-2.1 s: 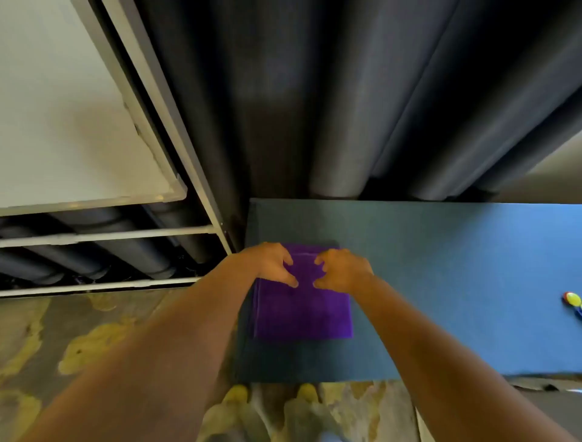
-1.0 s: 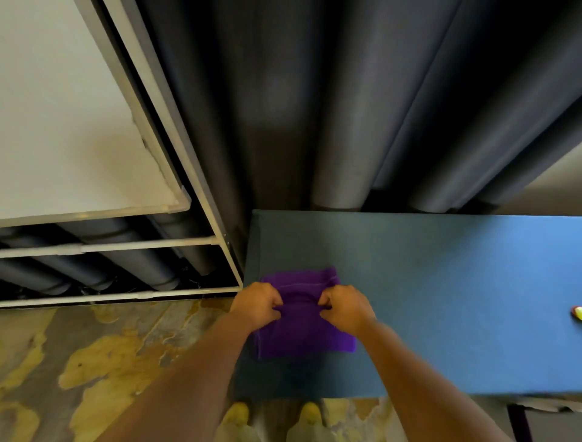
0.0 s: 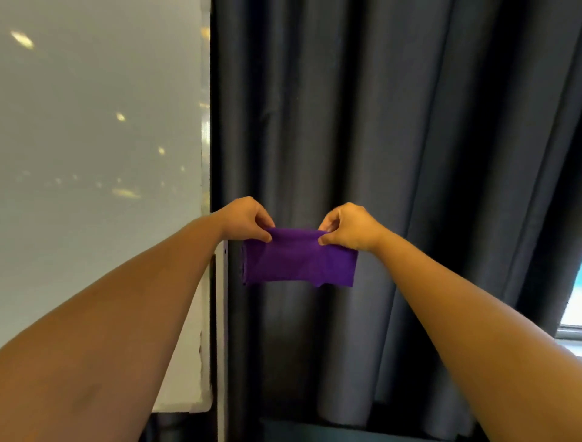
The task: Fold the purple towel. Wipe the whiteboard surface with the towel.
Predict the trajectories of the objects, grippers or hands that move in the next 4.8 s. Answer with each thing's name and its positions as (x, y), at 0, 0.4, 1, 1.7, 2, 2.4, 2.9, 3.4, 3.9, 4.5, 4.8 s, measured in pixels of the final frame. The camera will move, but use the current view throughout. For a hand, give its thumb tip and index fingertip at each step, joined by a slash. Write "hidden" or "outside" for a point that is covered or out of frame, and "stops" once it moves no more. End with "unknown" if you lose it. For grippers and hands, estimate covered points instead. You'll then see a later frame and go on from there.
purple towel: (300, 256) (238, 214) (190, 127) (208, 87) (210, 105) (202, 103) (191, 174) (192, 170) (199, 195) (193, 235) (190, 264)
left hand: (271, 238)/(277, 233) (208, 194)/(215, 190) (157, 104)/(169, 103) (183, 59)/(190, 55) (182, 80)/(188, 71) (148, 73)/(128, 35) (167, 149)/(155, 116) (165, 189)/(156, 162) (162, 196)/(152, 169) (154, 228)/(153, 199) (145, 263)/(149, 234)
right hand: (318, 243)/(319, 238) (256, 198)/(256, 192) (204, 103)/(200, 98) (226, 63)/(229, 61) (195, 85)/(224, 69) (175, 76)/(203, 54) (175, 169)/(207, 140) (173, 164)/(199, 127) (183, 189)/(208, 138) (168, 238)/(195, 208) (163, 272)/(191, 249)

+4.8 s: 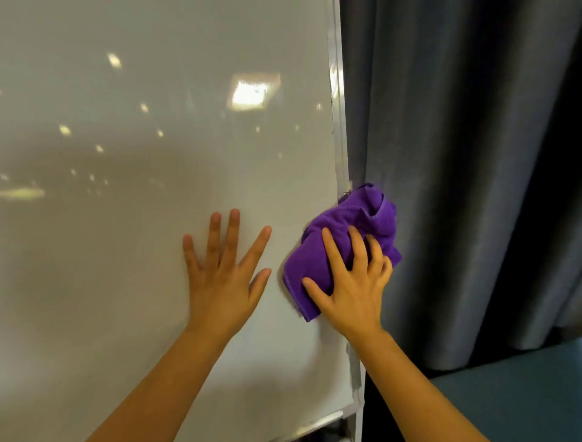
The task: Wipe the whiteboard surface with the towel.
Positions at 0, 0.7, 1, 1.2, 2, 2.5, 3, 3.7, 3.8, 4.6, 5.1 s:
purple towel: (342, 250) (340, 271) (335, 338) (329, 322) (316, 385) (273, 397) (150, 436) outside outside outside outside
left hand: (266, 264)/(258, 222) (269, 284)/(262, 243) (261, 304)/(262, 264) (259, 314)/(264, 271) (232, 359)/(231, 322) (196, 393)/(202, 366) (69, 419)/(82, 397) outside outside outside outside
right hand: (304, 270)/(329, 229) (311, 273)/(345, 243) (313, 334)/(348, 307) (302, 307)/(342, 285) (296, 373)/(333, 359) (255, 383)/(296, 376) (132, 418)/(180, 415) outside/(100, 438) outside outside outside

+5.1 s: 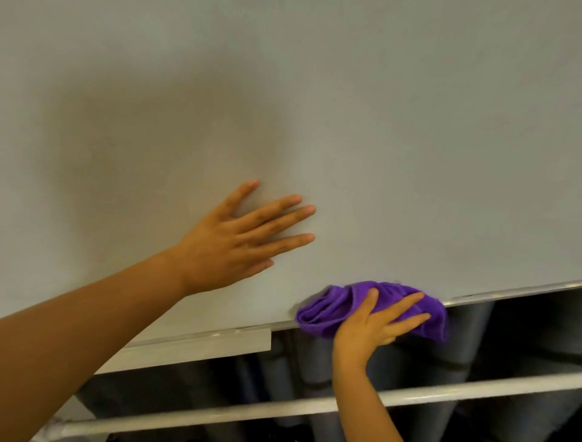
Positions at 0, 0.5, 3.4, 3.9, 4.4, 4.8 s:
purple towel: (373, 310) (317, 313) hidden hidden outside outside
left hand: (272, 245)/(310, 222) (226, 252)/(262, 233) outside unknown
right hand: (372, 287)/(415, 293) (320, 290)/(360, 300) unknown

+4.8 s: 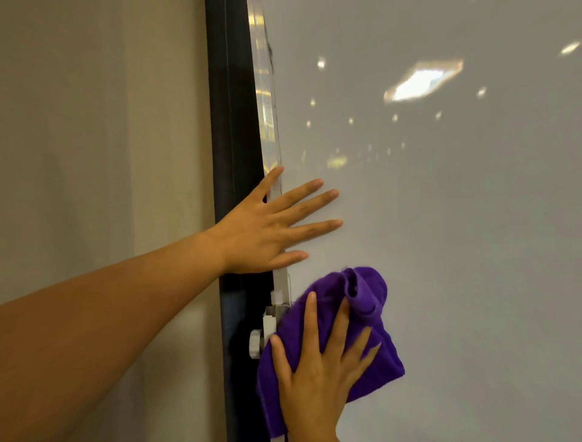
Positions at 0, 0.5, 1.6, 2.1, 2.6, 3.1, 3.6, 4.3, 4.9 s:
purple towel: (327, 348) (333, 323) (340, 215) (372, 145) (385, 126) (282, 147) outside outside outside
left hand: (310, 251)/(338, 210) (315, 218)/(331, 172) (292, 136)/(266, 93) (302, 131)/(260, 101) (330, 228)/(275, 203) (327, 237)/(288, 230) (316, 106)/(286, 126) (307, 57)/(279, 84) outside
right hand: (278, 326)/(318, 287) (283, 331)/(307, 277) (287, 210)/(308, 176) (319, 155)/(333, 106) (331, 144)/(339, 97) (252, 192)/(254, 176) (236, 27)/(238, 17) outside outside

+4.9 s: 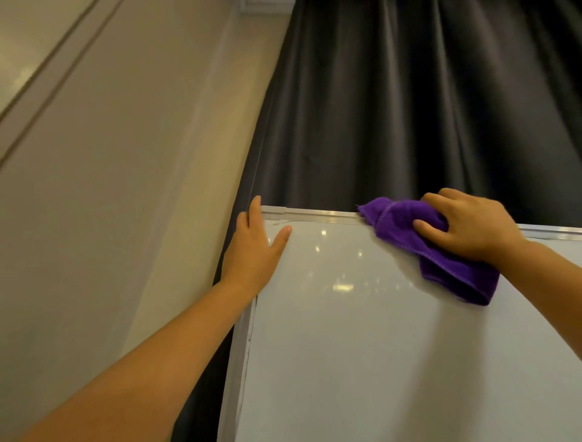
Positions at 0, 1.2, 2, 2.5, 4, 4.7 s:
purple towel: (436, 244) (509, 247) outside outside outside outside
left hand: (286, 225)/(258, 194) (427, 250)/(402, 208) outside outside outside outside
right hand: (413, 224)/(419, 209) (471, 235)/(470, 204) outside outside outside outside

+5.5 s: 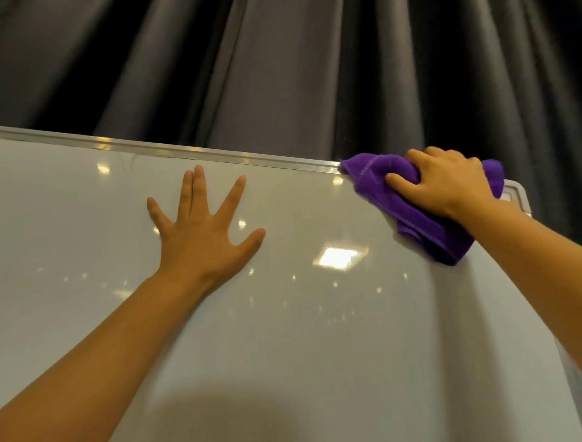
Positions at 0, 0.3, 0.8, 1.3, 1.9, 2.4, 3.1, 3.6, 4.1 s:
purple towel: (425, 200) (402, 198) (475, 205) (501, 250) (528, 326) outside outside outside outside
left hand: (262, 228)/(237, 171) (285, 229)/(238, 175) (368, 257)/(316, 199) (429, 324)/(381, 252) (450, 394)/(402, 313) (435, 431)/(392, 352) outside outside outside
right hand: (385, 175)/(402, 169) (364, 176)/(381, 170) (446, 180)/(465, 164) (487, 236)/(536, 201) (518, 310)/(569, 265) outside/(581, 419) outside outside outside

